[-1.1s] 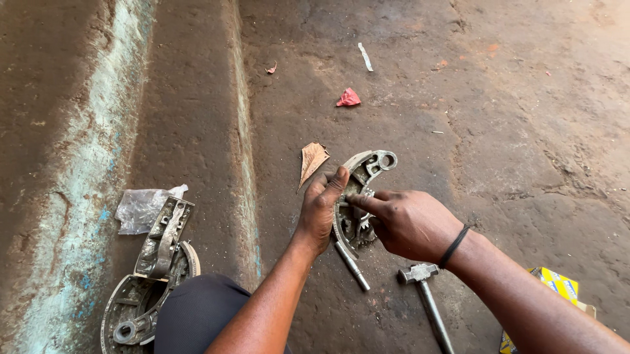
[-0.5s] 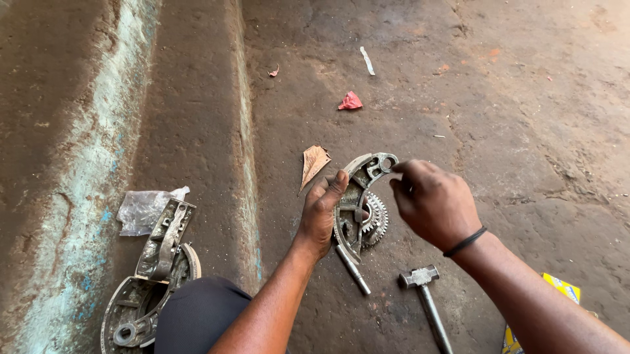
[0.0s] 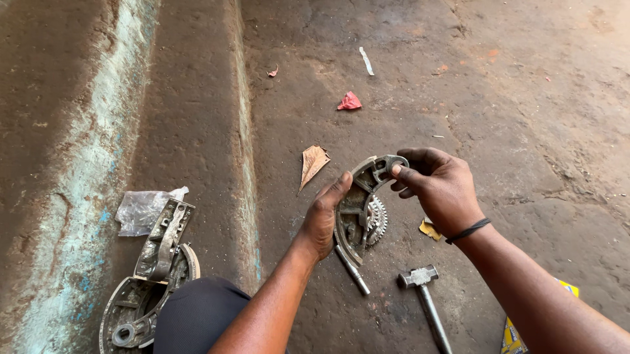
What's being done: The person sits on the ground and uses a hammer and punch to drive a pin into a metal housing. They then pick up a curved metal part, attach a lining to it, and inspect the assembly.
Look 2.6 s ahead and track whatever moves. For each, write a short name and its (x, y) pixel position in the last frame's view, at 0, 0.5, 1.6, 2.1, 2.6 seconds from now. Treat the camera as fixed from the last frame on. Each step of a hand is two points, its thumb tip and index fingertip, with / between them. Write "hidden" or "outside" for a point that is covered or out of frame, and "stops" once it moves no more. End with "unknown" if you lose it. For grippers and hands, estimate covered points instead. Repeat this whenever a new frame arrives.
left hand: (346, 174)/(365, 181) (350, 177)/(367, 191) (362, 184)/(368, 192) (362, 184)/(362, 191) (355, 180)/(357, 190)
right hand: (396, 167)/(396, 156) (390, 174)/(395, 158) (380, 186)/(409, 174) (389, 195)/(393, 162) (385, 188)/(389, 159)

